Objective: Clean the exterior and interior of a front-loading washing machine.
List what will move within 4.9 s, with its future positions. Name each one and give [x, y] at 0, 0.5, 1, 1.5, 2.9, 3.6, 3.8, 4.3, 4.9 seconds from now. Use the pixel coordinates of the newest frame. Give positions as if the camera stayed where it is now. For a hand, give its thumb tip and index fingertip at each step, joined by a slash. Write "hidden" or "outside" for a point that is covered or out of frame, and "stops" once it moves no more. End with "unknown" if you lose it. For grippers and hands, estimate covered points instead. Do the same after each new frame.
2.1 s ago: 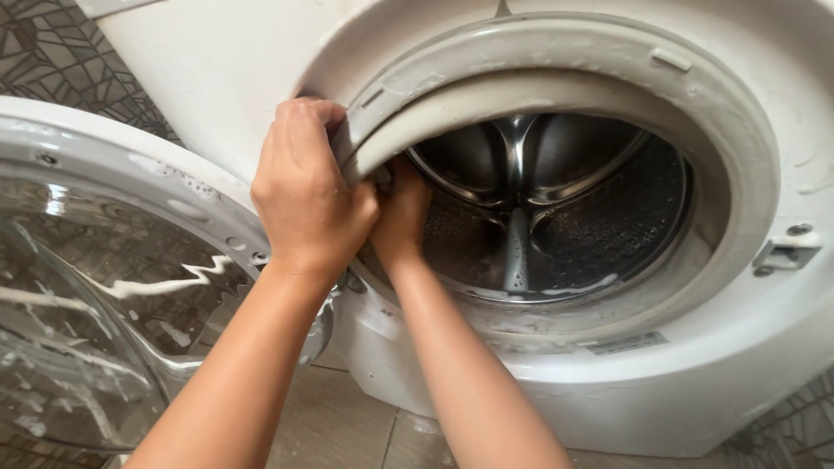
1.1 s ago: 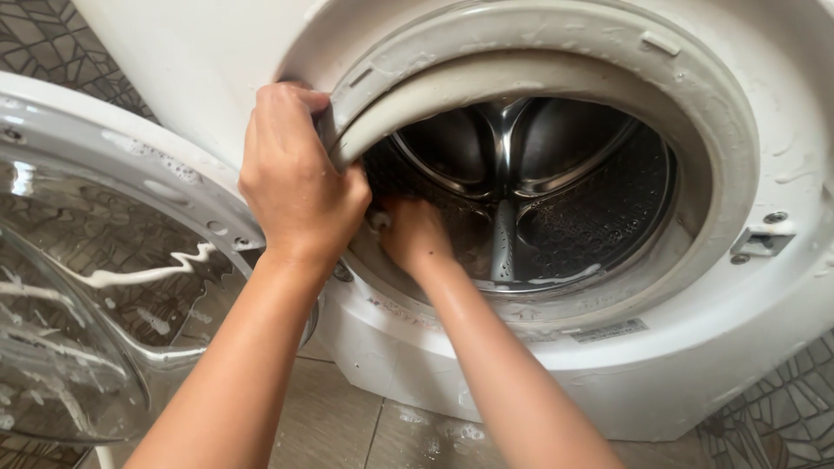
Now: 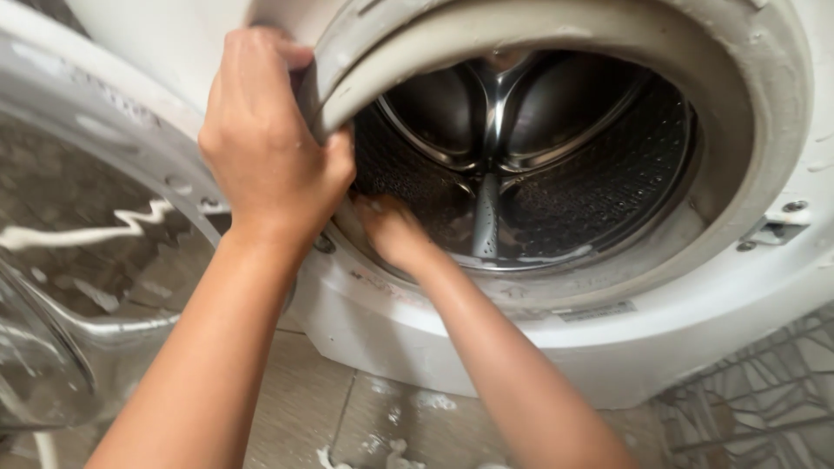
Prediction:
small white soapy cloth: hidden [480, 276] hidden hidden hidden [518, 273] [503, 255] [457, 267] [416, 249]
left hand: [317, 123]/[294, 71] [295, 205]/[232, 161] [334, 277]/[338, 260] [328, 292]/[333, 282] [450, 327]/[453, 272] [451, 320]/[446, 308] [452, 321]/[447, 311] [459, 316]/[451, 305] [402, 287]/[397, 283]
right hand: [363, 210]/[360, 218] [464, 271]/[485, 281] [399, 265]/[398, 237] [558, 288]/[581, 289] [531, 297]/[509, 293] [534, 287]/[523, 283] [524, 254]/[507, 248] [487, 292]/[474, 276] [438, 275]/[408, 254]

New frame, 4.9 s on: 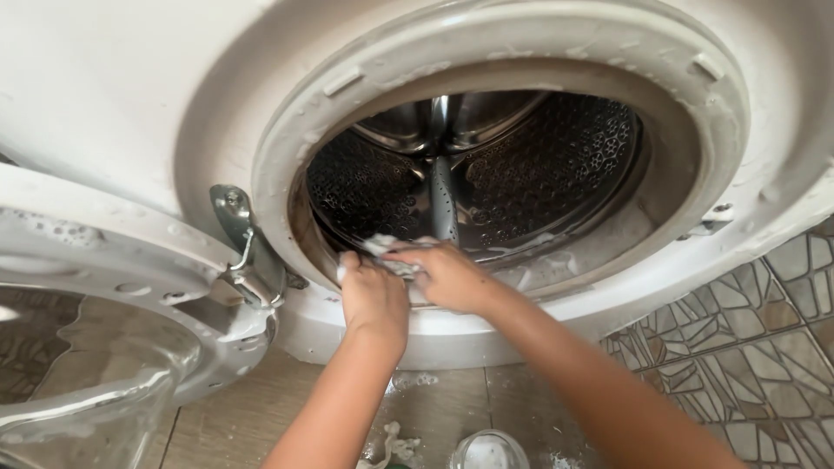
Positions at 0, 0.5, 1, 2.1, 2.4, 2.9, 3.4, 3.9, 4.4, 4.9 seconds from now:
small white soapy cloth: [394, 253] [374, 244] [391, 259] [429, 271] [429, 268] [428, 271] [425, 275] hidden hidden hidden
left hand: [386, 294]/[379, 287] [385, 297]/[376, 287] [386, 301]/[377, 285] [402, 285]/[413, 265] [396, 308]/[413, 264] [406, 297]/[402, 282] [399, 295]/[395, 288] [402, 293]/[397, 284] [403, 292]/[397, 288] [409, 289]/[402, 280]
right hand: [419, 275]/[387, 259] [373, 258]/[373, 220] [394, 272]/[403, 217] [455, 280]/[441, 267] [459, 280]/[440, 272] [457, 287]/[430, 269] [449, 280]/[446, 280] [481, 278]/[485, 276] [462, 272]/[467, 272] [494, 262]/[512, 256]

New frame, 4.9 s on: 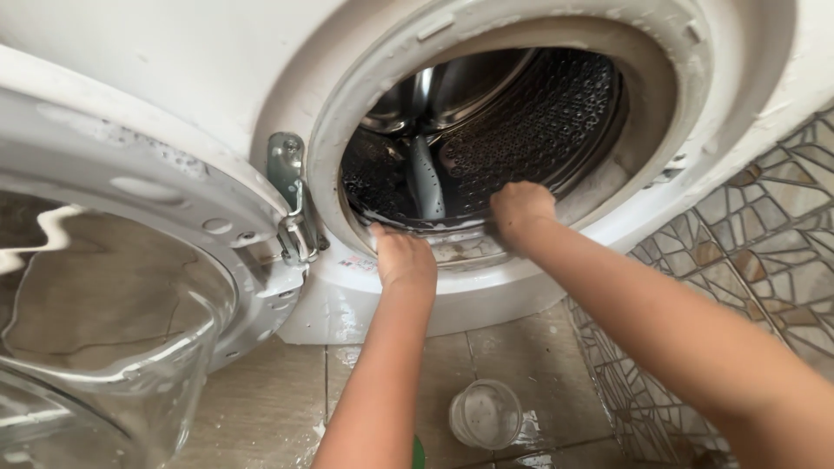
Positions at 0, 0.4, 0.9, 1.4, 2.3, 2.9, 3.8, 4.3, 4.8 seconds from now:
small white soapy cloth: hidden hidden [572, 180] [550, 174] [498, 116] [450, 63] [391, 85] [328, 143] hidden
left hand: [418, 253]/[408, 247] [426, 251]/[415, 247] [547, 200]/[533, 200] [574, 170]/[559, 187] [496, 39]/[506, 30] [404, 180]/[413, 149] [271, 160]/[278, 101] [276, 160]/[280, 109] [282, 154]/[277, 111]
right hand: [496, 224]/[509, 218] [574, 182]/[575, 179] [666, 210]/[700, 171] [658, 168]/[760, 106] [608, 237]/[619, 185] [479, 20]/[469, 49] [357, 50]/[358, 56] [328, 121]/[325, 112] [303, 124]/[316, 101]

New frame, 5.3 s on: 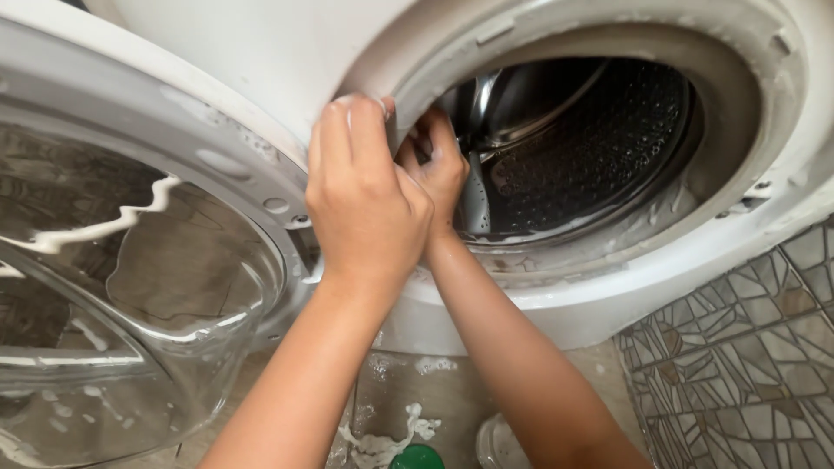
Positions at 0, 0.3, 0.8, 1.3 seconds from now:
left hand: [382, 154]/[386, 113] [386, 156]/[389, 117] [382, 166]/[390, 115] [378, 172]/[387, 120]
right hand: [395, 129]/[412, 107] [400, 128]/[410, 110] [400, 191]/[402, 179] [521, 263]/[516, 252]

